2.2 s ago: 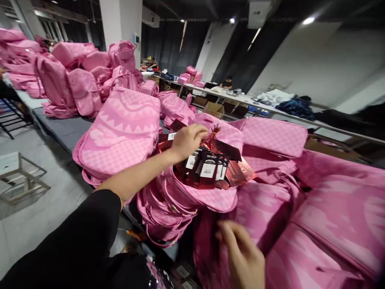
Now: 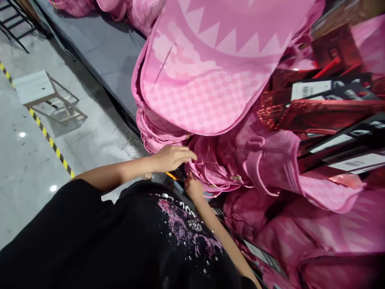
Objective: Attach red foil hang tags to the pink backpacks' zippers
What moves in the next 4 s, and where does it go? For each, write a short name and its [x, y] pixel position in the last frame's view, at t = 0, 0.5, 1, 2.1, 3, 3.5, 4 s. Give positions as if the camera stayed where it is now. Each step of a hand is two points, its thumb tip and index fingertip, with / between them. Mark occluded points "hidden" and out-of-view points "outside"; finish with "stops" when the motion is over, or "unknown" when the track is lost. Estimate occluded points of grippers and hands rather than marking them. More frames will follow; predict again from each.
red foil hang tag: hidden [176, 171] [183, 177] [181, 177] [181, 181] stops
left hand: [188, 160]/[194, 161] [171, 165]/[175, 167] [183, 175]/[179, 174] [181, 171]/[180, 174] [182, 176]/[185, 179] [181, 177]/[182, 178] [180, 178]/[181, 179]
right hand: [185, 179]/[188, 172] [188, 180]/[190, 175] [188, 183]/[187, 184] [183, 179]/[187, 181] [185, 178]/[188, 180] [186, 174]/[185, 178] [186, 174]/[184, 178]

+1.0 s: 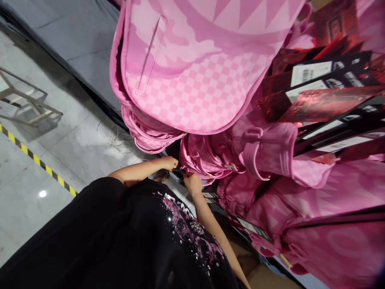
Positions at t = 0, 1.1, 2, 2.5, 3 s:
left hand: [179, 168]/[175, 167] [177, 165]/[176, 168] [179, 170]/[181, 172] [178, 171]/[179, 172] [177, 172]/[177, 173]
right hand: [185, 175]/[183, 176] [180, 174]/[184, 175] [182, 172]/[184, 173] [182, 167]/[182, 171] [182, 167]/[180, 171]

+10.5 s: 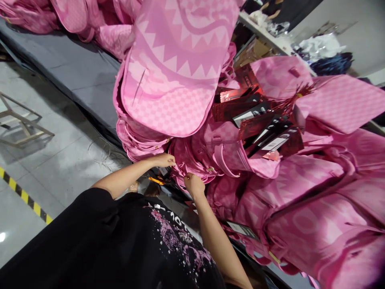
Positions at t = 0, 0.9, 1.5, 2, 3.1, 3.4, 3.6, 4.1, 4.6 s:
red foil hang tag: [164, 171] [172, 169] [176, 166] [175, 175] stops
right hand: [187, 177]/[183, 177] [182, 169]/[184, 172] [180, 170]/[182, 172] [180, 166]/[181, 169] [178, 167]/[177, 170] stops

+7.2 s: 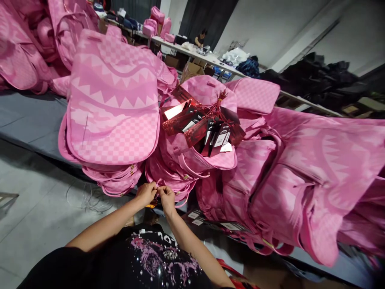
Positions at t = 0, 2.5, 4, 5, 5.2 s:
red foil hang tag: hidden [199, 107] [102, 192] [153, 180] [151, 179]
left hand: [155, 190]/[156, 191] [204, 75]/[203, 80] [146, 184]/[151, 182] [164, 166]/[168, 168] [166, 168]/[167, 167]

